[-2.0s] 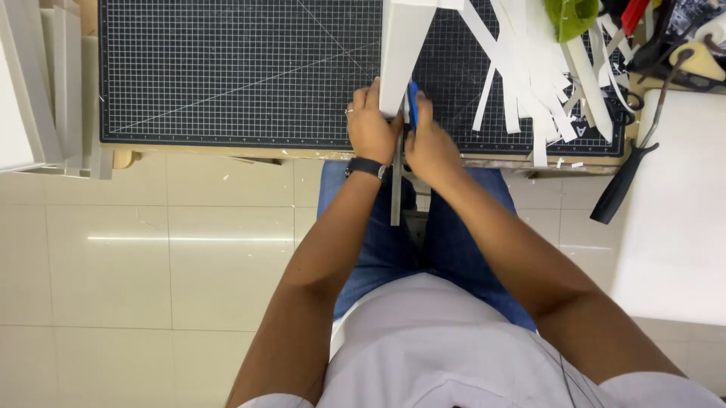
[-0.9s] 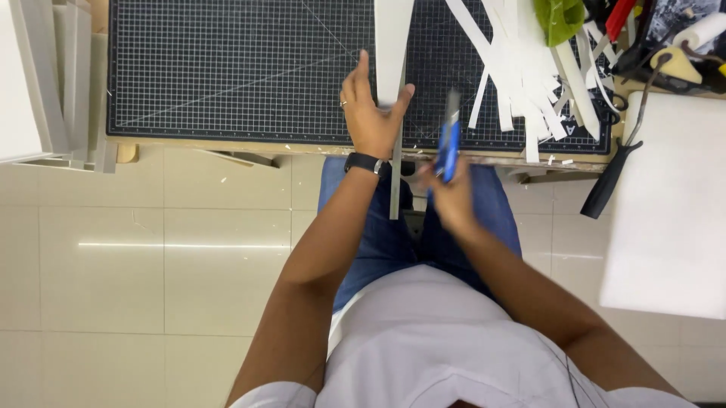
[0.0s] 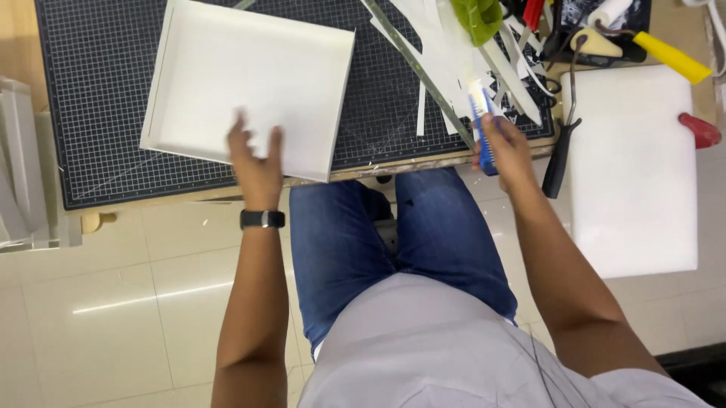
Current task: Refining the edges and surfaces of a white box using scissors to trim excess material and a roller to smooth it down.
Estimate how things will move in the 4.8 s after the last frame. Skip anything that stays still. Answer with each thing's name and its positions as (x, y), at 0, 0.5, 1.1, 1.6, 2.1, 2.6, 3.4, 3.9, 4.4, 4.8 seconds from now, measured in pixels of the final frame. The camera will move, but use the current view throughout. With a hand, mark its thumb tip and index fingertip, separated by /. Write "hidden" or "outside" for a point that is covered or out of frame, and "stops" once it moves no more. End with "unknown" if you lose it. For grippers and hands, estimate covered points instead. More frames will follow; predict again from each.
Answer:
white shallow box: (250, 88) (252, 84) (251, 85) (247, 83) (240, 88) (241, 94) (247, 111) (245, 103) (265, 109) (265, 103)
blue utility knife: (484, 138) (470, 72) (453, 67) stops
red plastic squeegee: (533, 14) (533, 14) (525, 3) (467, 34) (345, 55) (329, 125) (311, 185) (356, 37) (398, 80) (400, 79)
left hand: (277, 129)/(240, 114) (362, 132)/(343, 114) (347, 107)/(337, 115) (346, 107)/(328, 116) (344, 110)/(325, 118) (336, 148)/(315, 148) (335, 142)/(322, 139) (334, 150)/(322, 145) (206, 194)/(211, 178) (344, 120)/(344, 96)
right hand: (486, 113)/(477, 129) (467, 103)/(473, 45) (521, 23)/(530, 8) (462, 49)/(482, 30) (363, 71)/(357, 37) (346, 136)/(340, 110) (330, 188)/(317, 170) (375, 51)/(366, 19) (411, 91)/(412, 64) (415, 93)/(411, 60)

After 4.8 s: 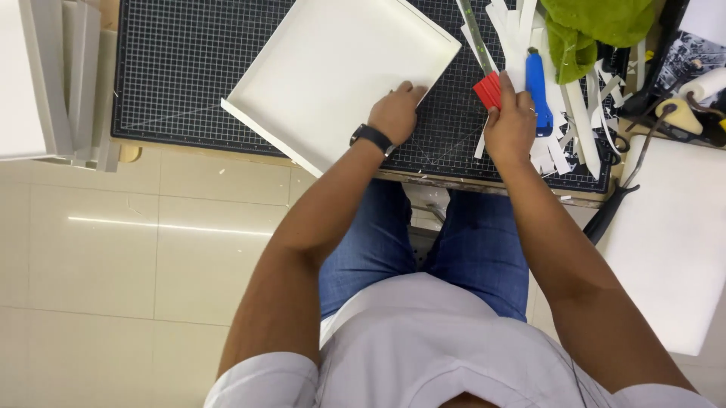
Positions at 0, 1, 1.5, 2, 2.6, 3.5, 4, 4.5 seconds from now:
white shallow box: (343, 77) (332, 95) (332, 96) (329, 101) (332, 98) (333, 104) stops
metal ruler: (478, 43) (478, 43) (478, 43) (478, 43) (478, 43) (590, 59) (569, 91) (569, 91)
red plastic squeegee: (490, 92) (437, 81) (431, 110) (425, 148) (599, 123) (613, 124) (609, 111) (612, 106)
left hand: (417, 116)/(423, 91) (425, 121)/(408, 124) (411, 114)/(413, 120) (418, 131)/(415, 119) (432, 134)/(416, 123) (431, 136)/(419, 122) (426, 147)/(424, 128) (427, 144)/(424, 126)
right hand: (496, 108)/(505, 74) (445, 91)/(443, 68) (433, 123)/(433, 95) (430, 158)/(430, 133) (589, 130)/(636, 110) (538, 125)/(548, 105) (600, 128)/(620, 113) (604, 128)/(615, 113)

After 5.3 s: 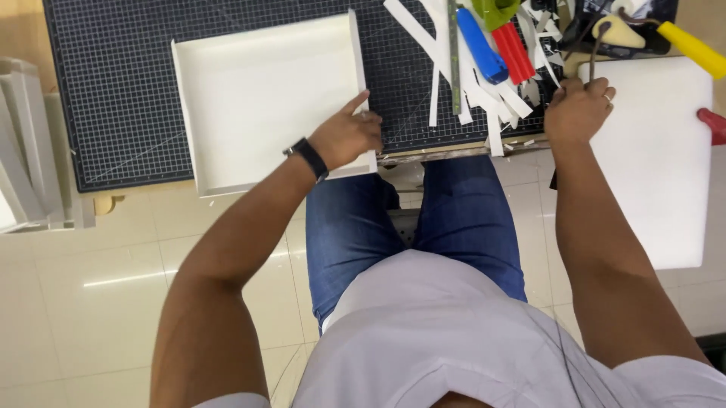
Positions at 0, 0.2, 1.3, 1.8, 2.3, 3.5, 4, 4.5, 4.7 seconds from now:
white shallow box: (275, 104) (288, 86) (315, 159) (314, 146) (320, 125) (327, 154) stops
black-handled scissors: hidden (551, 95) (612, 90) (463, 97) (447, 97) (423, 74) (454, 19) (445, 18) (445, 18)
left hand: (370, 136)/(376, 151) (390, 100)/(402, 100) (353, 10)/outside outside (201, 7)/outside (395, 36)/(400, 5) (387, 29)/(399, 5) (394, 31)/(397, 9) (395, 32)/(390, 19)
right hand: (566, 95)/(569, 84) (552, 102)/(563, 94) (586, 115)/(607, 110) (437, 115)/(424, 112) (396, 131)/(419, 103) (383, 101)/(412, 65) (470, 69)/(497, 23) (462, 69)/(497, 27) (463, 67)/(495, 28)

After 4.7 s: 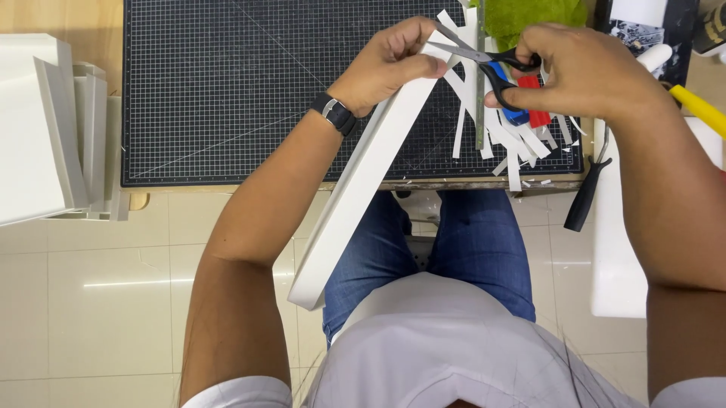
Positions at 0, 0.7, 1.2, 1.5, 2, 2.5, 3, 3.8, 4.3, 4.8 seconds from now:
left hand: (445, 66)/(443, 55) (445, 67)/(453, 46) (444, 64)/(460, 40) (441, 63)/(458, 40) (448, 65)/(459, 44) (446, 67)/(460, 50) (448, 67)/(463, 46) (448, 68)/(463, 47) (449, 72)/(454, 55) (448, 71)/(458, 52)
right hand: (499, 101)/(528, 72) (503, 95)/(531, 79) (511, 84)/(527, 76) (494, 105)/(520, 69) (490, 112)/(520, 68) (488, 115)/(521, 85) (504, 110)/(529, 87) (502, 111)/(531, 82) (492, 109)/(524, 80) (495, 107)/(525, 81)

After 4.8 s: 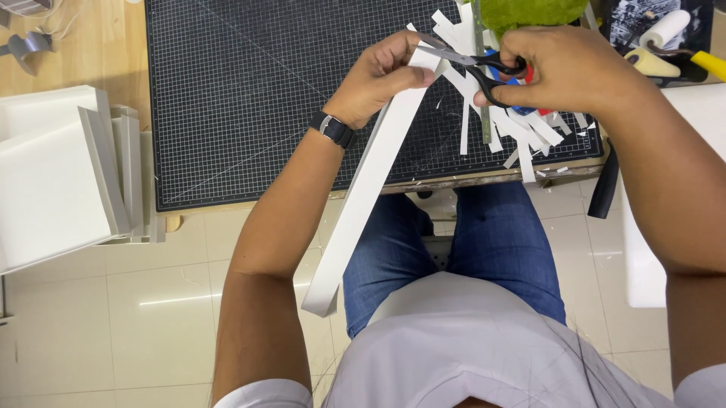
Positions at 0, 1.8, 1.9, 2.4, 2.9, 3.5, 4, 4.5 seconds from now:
white shallow box: (369, 177) (380, 65) (400, 57) (382, 77) (378, 82) (379, 85) (374, 92) (374, 73)
black-handled scissors: (471, 61) (459, 119) (430, 136) (375, 173) (367, 166) (368, 160) (464, 73) (470, 23)
left hand: (432, 75)/(439, 55) (278, 23)/(276, 17) (304, 51)/(289, 17) (314, 116)/(305, 92) (323, 122)/(312, 95) (321, 123)/(312, 97) (312, 116)/(316, 117) (307, 83)/(273, 49)
right hand: (487, 103)/(517, 73) (446, 162)/(452, 151) (432, 177)/(432, 167) (382, 210)/(385, 211) (380, 202)/(382, 208) (383, 197)/(393, 209) (426, 105)/(443, 93) (445, 24)/(454, 31)

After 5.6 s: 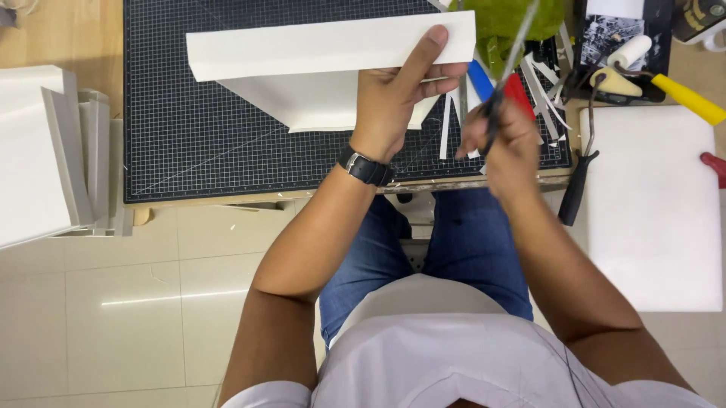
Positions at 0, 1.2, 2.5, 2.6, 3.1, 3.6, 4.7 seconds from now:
white shallow box: (329, 68) (331, 79) (359, 60) (344, 75) (387, 146) (362, 165) (383, 187)
black-handled scissors: (499, 91) (468, 125) (564, 102) (566, 97) (532, 60) (508, 53) (514, 99)
left hand: (443, 39)/(449, 40) (442, 55)/(450, 52) outside (222, 44)/(168, 15) (208, 219)/(287, 161) (455, 82)/(460, 56) (479, 112)/(489, 82)
right hand: (470, 124)/(476, 120) (453, 161)/(456, 173) (507, 100)/(528, 98) (503, 93)/(533, 80) (468, 73)/(492, 51) (446, 81)/(467, 51) (508, 145)/(563, 120)

